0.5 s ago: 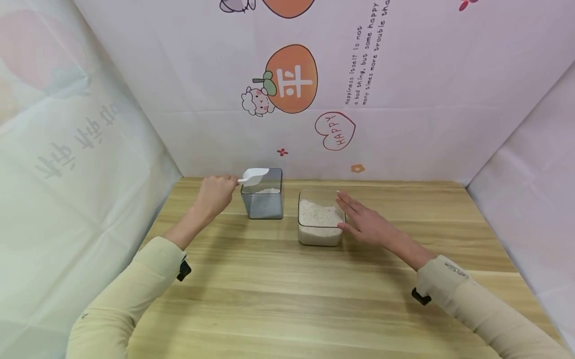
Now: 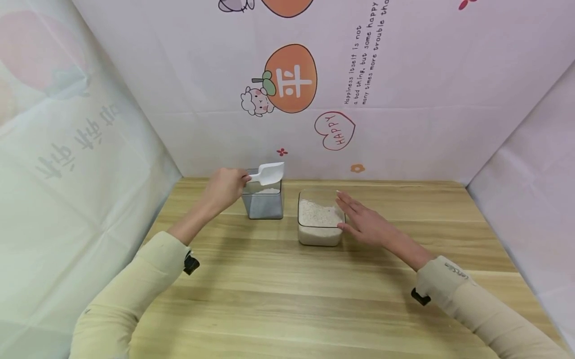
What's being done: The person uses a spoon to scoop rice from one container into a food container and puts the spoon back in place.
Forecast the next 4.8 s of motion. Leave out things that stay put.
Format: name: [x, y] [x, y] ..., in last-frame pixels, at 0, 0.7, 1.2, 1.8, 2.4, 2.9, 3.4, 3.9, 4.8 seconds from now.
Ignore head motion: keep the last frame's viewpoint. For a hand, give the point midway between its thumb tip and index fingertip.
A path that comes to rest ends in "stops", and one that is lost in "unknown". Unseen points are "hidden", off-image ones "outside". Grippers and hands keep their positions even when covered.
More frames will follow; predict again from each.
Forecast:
white plastic scoop: [268, 175] [310, 193] [325, 204] [322, 211] [319, 214] [314, 213] [310, 215] [309, 212] [297, 199]
left hand: [255, 181] [299, 194] [318, 203] [320, 205] [317, 212] [311, 209] [301, 212] [295, 211] [280, 203]

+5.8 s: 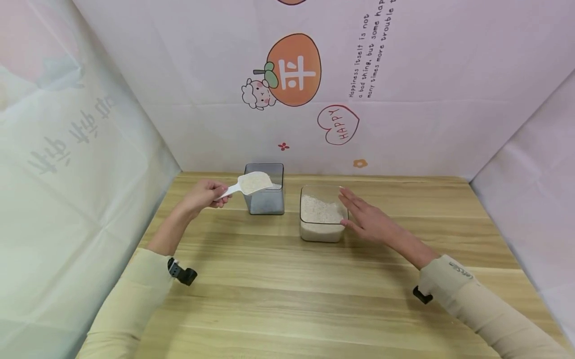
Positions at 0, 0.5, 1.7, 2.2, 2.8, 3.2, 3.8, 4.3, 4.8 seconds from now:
white plastic scoop: [251, 183] [246, 177] [253, 178] [250, 176] [246, 175] [246, 174] [252, 170] [256, 171] [257, 172]
left hand: [234, 193] [229, 184] [238, 178] [235, 175] [232, 175] [234, 176] [237, 177] [242, 176] [245, 178]

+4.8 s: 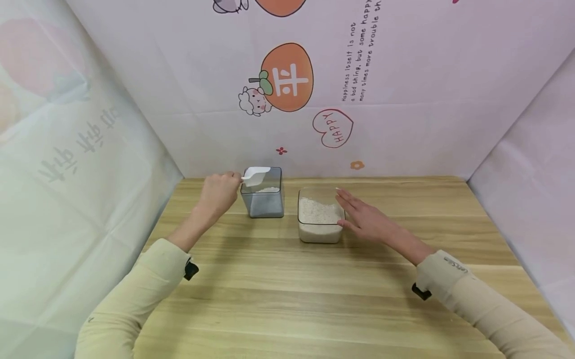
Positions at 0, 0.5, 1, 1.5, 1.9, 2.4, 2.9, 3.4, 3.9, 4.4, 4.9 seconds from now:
white plastic scoop: [254, 176] [256, 175] [282, 178] [310, 189] [317, 201] [311, 211] [315, 213] stops
left hand: [242, 182] [244, 182] [269, 181] [295, 190] [309, 205] [311, 210] [315, 210] [314, 210] [310, 210] [307, 211] [304, 211]

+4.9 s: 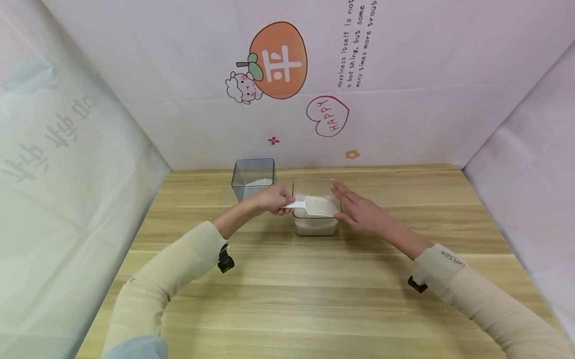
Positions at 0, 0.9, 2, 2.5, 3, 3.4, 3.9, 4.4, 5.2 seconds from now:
white plastic scoop: [314, 205] [308, 200] [268, 177] [247, 170] [232, 166] stops
left hand: [298, 206] [292, 206] [255, 191] [234, 184] [222, 179] stops

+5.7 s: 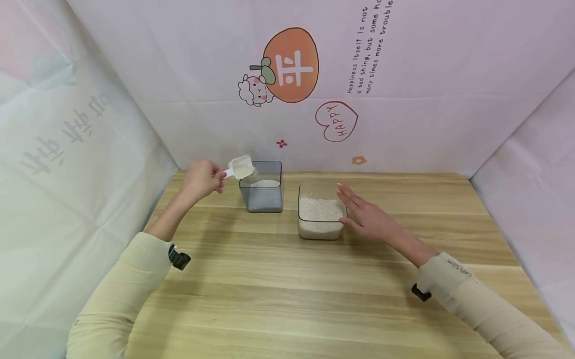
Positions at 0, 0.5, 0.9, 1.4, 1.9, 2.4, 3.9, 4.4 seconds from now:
white plastic scoop: [239, 168] [241, 168] [244, 168] [245, 168] [249, 167] [267, 175] [328, 202] [324, 210]
left hand: [230, 179] [231, 180] [233, 178] [232, 180] [236, 179] [253, 187] [330, 195] [325, 201]

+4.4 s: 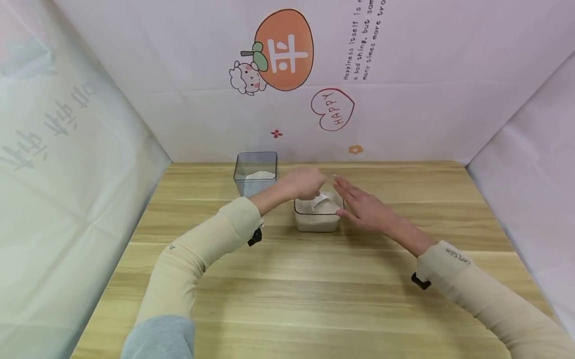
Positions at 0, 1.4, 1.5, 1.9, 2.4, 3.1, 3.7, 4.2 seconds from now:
white plastic scoop: [321, 202] [314, 202] [314, 201] [309, 198] [300, 192] [263, 170] [235, 164] [228, 165]
left hand: [322, 193] [299, 201] [298, 201] [292, 199] [282, 195] [245, 175] [217, 167] [210, 167]

